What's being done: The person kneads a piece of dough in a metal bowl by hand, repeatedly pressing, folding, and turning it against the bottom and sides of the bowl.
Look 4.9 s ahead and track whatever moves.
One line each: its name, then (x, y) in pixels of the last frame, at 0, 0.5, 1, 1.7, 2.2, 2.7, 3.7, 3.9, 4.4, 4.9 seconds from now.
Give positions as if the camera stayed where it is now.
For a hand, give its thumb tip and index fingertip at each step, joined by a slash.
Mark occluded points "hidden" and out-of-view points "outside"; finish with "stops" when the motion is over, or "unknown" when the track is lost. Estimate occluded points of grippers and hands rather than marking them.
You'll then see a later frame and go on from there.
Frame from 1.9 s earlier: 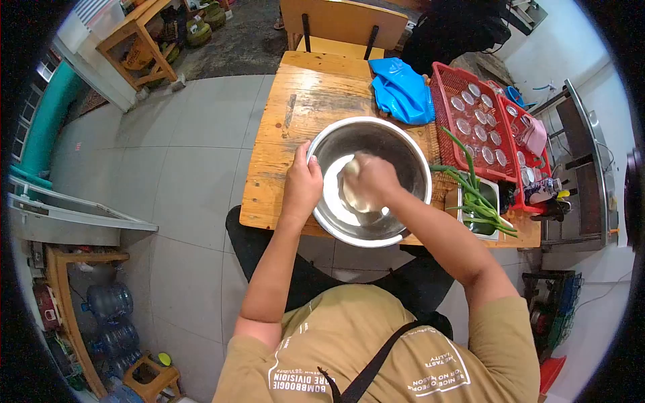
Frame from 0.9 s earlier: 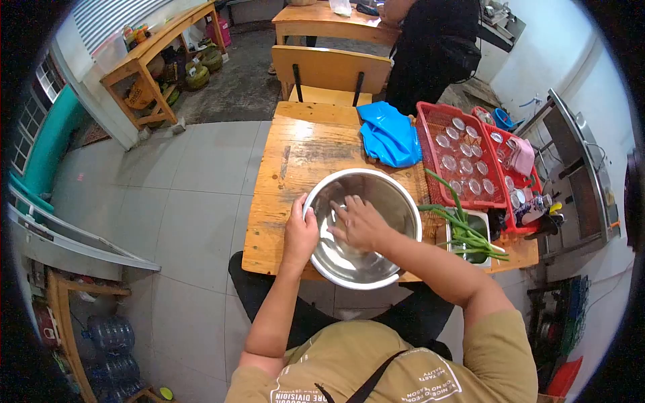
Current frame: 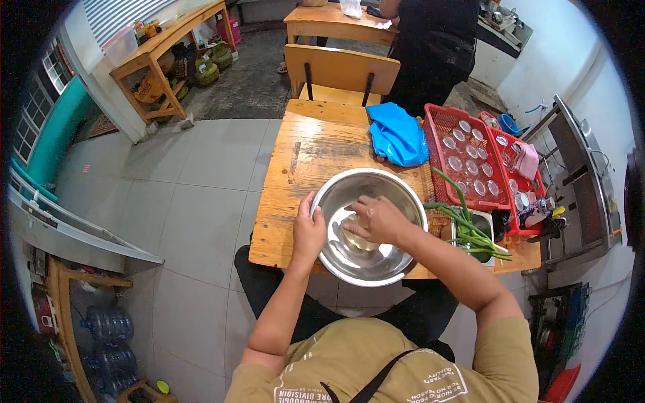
pale lump of dough: (359, 234) (347, 223) (364, 216) (359, 199) (357, 220) (345, 216) (349, 216) (353, 214) (344, 214) (369, 177)
large metal mixing bowl: (369, 227) (366, 227) (366, 219) (363, 214) (362, 217) (363, 214) stops
right hand: (346, 228)/(350, 208) (342, 232)/(347, 211) (363, 232)/(369, 202) (353, 187)/(357, 187) (364, 193)/(374, 171) (343, 225)/(348, 196) (353, 212)/(360, 195) (355, 213)/(359, 188) (347, 233)/(333, 205) (364, 197)/(373, 162)

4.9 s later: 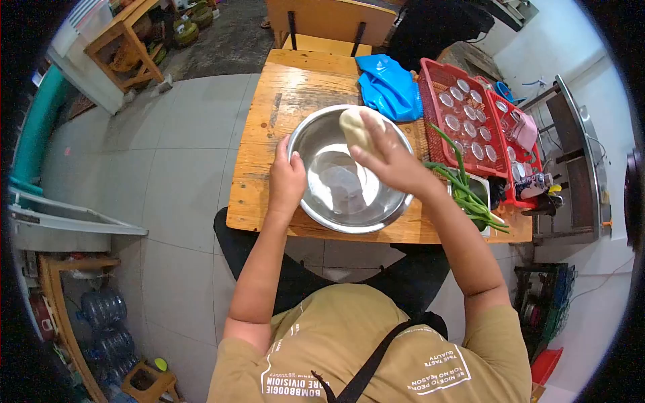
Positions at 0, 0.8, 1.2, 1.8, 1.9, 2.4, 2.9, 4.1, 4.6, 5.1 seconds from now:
pale lump of dough: (359, 130) (326, 187) (352, 166) (330, 175) (332, 171) (344, 170) (327, 179) (328, 178) (345, 130) (336, 176)
right hand: (352, 152)/(363, 113) (332, 197)/(325, 177) (352, 174)/(358, 147) (323, 188)/(328, 158) (323, 171)/(331, 151) (348, 192)/(344, 158) (316, 193)/(319, 161) (325, 188)/(328, 157) (350, 126)/(354, 108) (334, 161)/(344, 130)

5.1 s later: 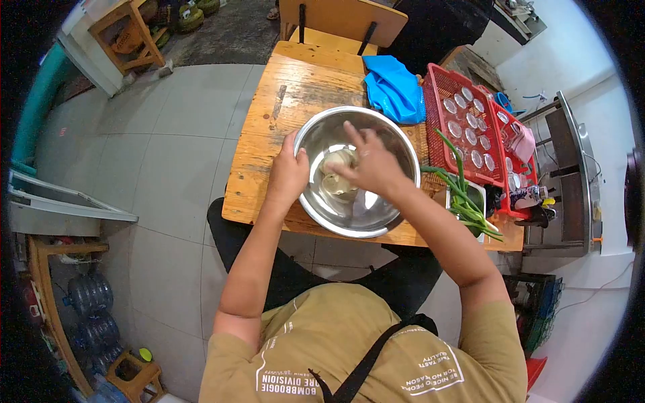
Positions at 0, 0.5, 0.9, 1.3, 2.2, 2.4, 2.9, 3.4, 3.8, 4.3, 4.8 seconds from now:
pale lump of dough: (339, 173) (356, 150) (341, 171) (330, 178) (347, 181) (334, 185) (348, 171) (347, 201) (353, 180) (342, 181) (334, 190)
right hand: (338, 158)/(350, 128) (352, 137)/(358, 124) (346, 184)/(342, 151) (323, 182)/(332, 156) (339, 161)/(357, 127) (322, 192)/(338, 162) (342, 141)/(353, 145) (334, 188)/(363, 148) (342, 153)/(357, 155) (362, 181)/(362, 163) (328, 210)/(317, 191)

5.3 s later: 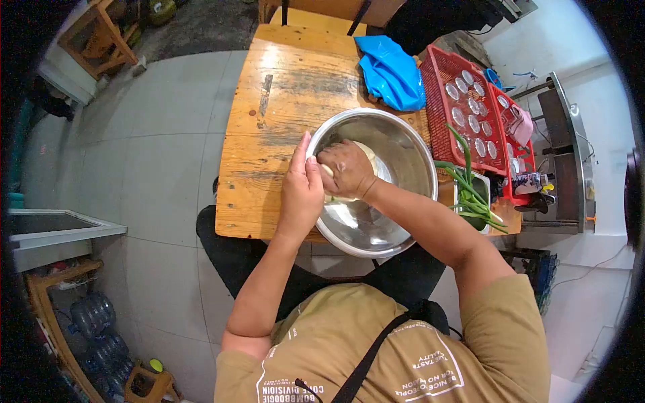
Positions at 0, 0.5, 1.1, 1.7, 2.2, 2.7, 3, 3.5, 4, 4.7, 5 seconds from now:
pale lump of dough: (345, 174) (404, 171) (356, 205) (356, 198) (357, 195) (365, 199) (358, 199) (362, 202) (343, 215) (347, 198) (355, 206)
large metal mixing bowl: (372, 182) (377, 191) (376, 195) (376, 193) (378, 194) (377, 194) (377, 195) (377, 193) (376, 197) stops
left hand: (313, 154)/(307, 129) (314, 156)/(308, 134) (316, 158)/(311, 136) (317, 158)/(312, 137) (319, 157)/(314, 136) (317, 158)/(313, 137) (317, 158)/(312, 137) (317, 158)/(311, 139) stops
right hand: (313, 169)/(326, 165) (427, 123)/(393, 119) (343, 189)/(358, 159) (365, 189)/(365, 167) (366, 179)/(370, 168) (367, 203)/(384, 166) (364, 194)/(373, 179) (382, 199)/(373, 181) (331, 226)/(329, 180) (335, 174)/(348, 176) (367, 204)/(370, 176)

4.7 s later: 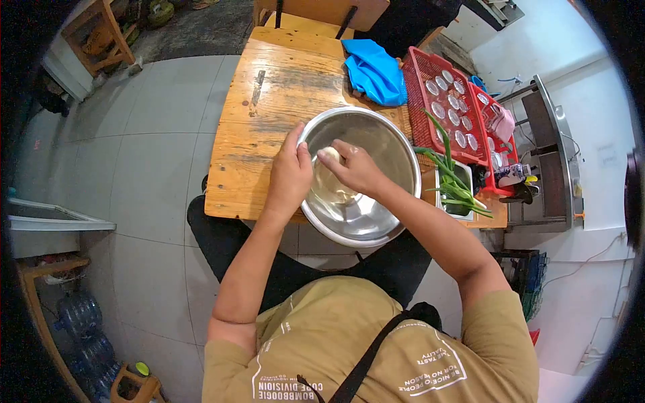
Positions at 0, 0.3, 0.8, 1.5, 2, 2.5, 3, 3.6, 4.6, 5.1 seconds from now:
pale lump of dough: (332, 176) (339, 185) (329, 178) (340, 191) (341, 196) (342, 175) (341, 172) (350, 165) (341, 156) (350, 164)
large metal mixing bowl: (359, 176) (361, 175) (358, 169) (356, 164) (356, 164) (357, 171) (355, 166) (355, 166) (349, 159) (356, 165)
left hand: (304, 140)/(301, 122) (303, 141)/(300, 124) (303, 140)/(300, 123) (296, 134)/(290, 116) (296, 136)/(291, 118) stops
right hand: (320, 152)/(332, 157) (351, 181)/(353, 158) (315, 169)/(333, 157) (344, 204)/(347, 177) (332, 195)/(337, 169) (358, 172)/(358, 145) (312, 192)/(313, 176) (362, 165)/(357, 147) (311, 154)/(319, 143) (345, 140)/(345, 133)

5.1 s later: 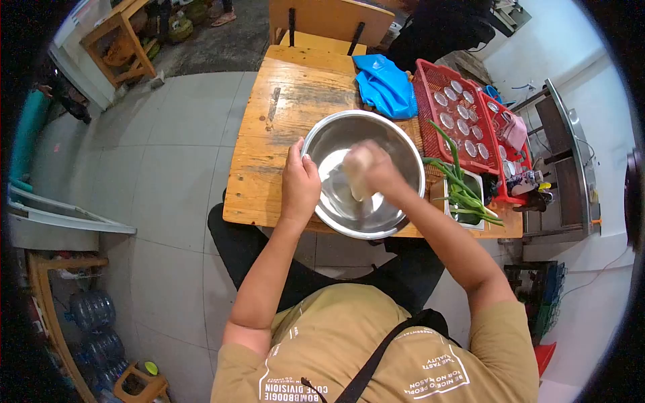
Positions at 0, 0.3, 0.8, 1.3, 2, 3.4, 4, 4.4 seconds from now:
pale lump of dough: (359, 174) (363, 187) (355, 190) (353, 187) (345, 183) (353, 192) (348, 174) (361, 148)
right hand: (353, 151)/(353, 145) (354, 175)/(348, 161) (327, 201)/(327, 176) (339, 140)/(335, 150) (323, 148)/(328, 150) (357, 164)/(372, 136) (338, 160)/(353, 149) (359, 182)/(360, 153)

